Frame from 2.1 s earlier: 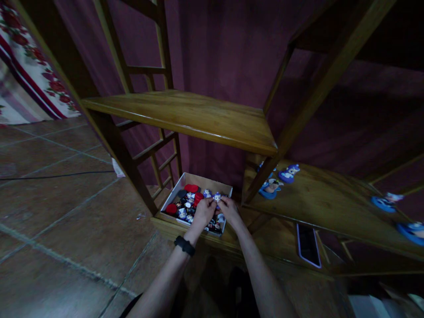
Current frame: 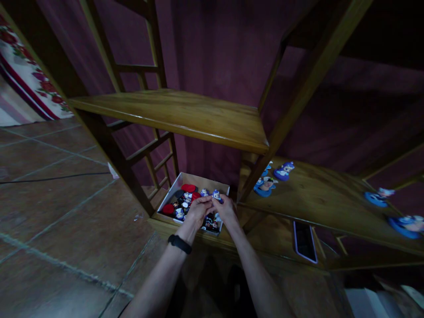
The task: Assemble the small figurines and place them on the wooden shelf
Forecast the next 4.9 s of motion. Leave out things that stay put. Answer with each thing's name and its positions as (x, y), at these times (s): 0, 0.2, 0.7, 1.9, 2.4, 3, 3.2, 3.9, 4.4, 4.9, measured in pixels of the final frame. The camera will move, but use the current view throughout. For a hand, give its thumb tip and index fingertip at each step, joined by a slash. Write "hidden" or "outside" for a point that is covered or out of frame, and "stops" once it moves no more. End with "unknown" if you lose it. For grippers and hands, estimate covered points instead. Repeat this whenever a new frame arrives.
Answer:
left hand: (214, 204)/(214, 198) (211, 201)/(211, 195) (208, 198)/(208, 195) (213, 198)/(209, 193) (213, 199)/(209, 195) (209, 199)/(207, 196) (208, 199)/(207, 195) (212, 202)/(209, 195) (211, 202)/(209, 194) (209, 196)/(208, 192)

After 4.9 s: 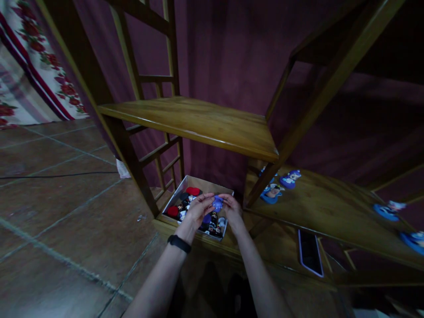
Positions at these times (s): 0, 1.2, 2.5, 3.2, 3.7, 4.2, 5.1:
left hand: (214, 199)/(213, 196) (217, 208)/(218, 196) (217, 206)/(215, 198) stops

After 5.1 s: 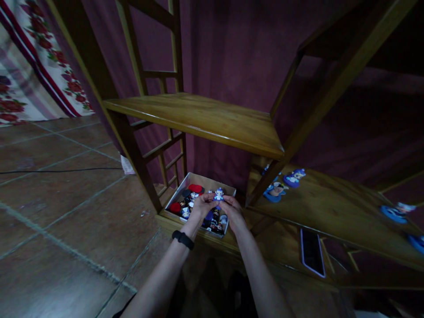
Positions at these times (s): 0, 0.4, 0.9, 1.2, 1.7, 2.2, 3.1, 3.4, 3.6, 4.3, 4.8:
small purple and white figurine: (219, 195) (218, 196) (217, 195) (216, 194) (215, 194) (216, 195) (211, 197) (209, 200) (205, 206) (211, 269) (216, 297)
left hand: (221, 202)/(217, 197) (221, 202)/(217, 197) (220, 202)/(216, 196) (218, 202)/(215, 195) (218, 202)/(214, 194) (218, 202)/(214, 195) (212, 205)/(210, 197) (211, 209)/(209, 200) (210, 216)/(208, 206) (217, 290)/(214, 262) outside/(222, 294)
right hand: (220, 201)/(221, 198) (219, 201)/(220, 198) (219, 200)/(219, 197) (220, 200)/(220, 197) (220, 200)/(220, 196) (220, 200)/(220, 196) (215, 203)/(215, 198) (212, 207)/(212, 202) (208, 212)/(210, 208) (221, 285)/(219, 271) (223, 314)/(221, 294)

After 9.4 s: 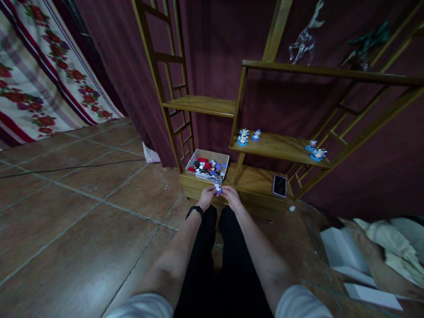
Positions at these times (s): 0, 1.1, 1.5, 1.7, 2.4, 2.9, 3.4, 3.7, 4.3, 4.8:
small purple and white figurine: (218, 188) (219, 186) (219, 186) (219, 186) (221, 188) (222, 190) (225, 189) (227, 190) (228, 192) (222, 186)
left hand: (219, 190)/(219, 189) (220, 190)/(218, 187) (221, 191)/(218, 187) (222, 192)/(217, 187) (222, 196)/(220, 188) (220, 194)/(222, 187) (220, 196)/(226, 186) (220, 195)/(228, 186) (221, 195)/(229, 187) (223, 191)/(220, 184)

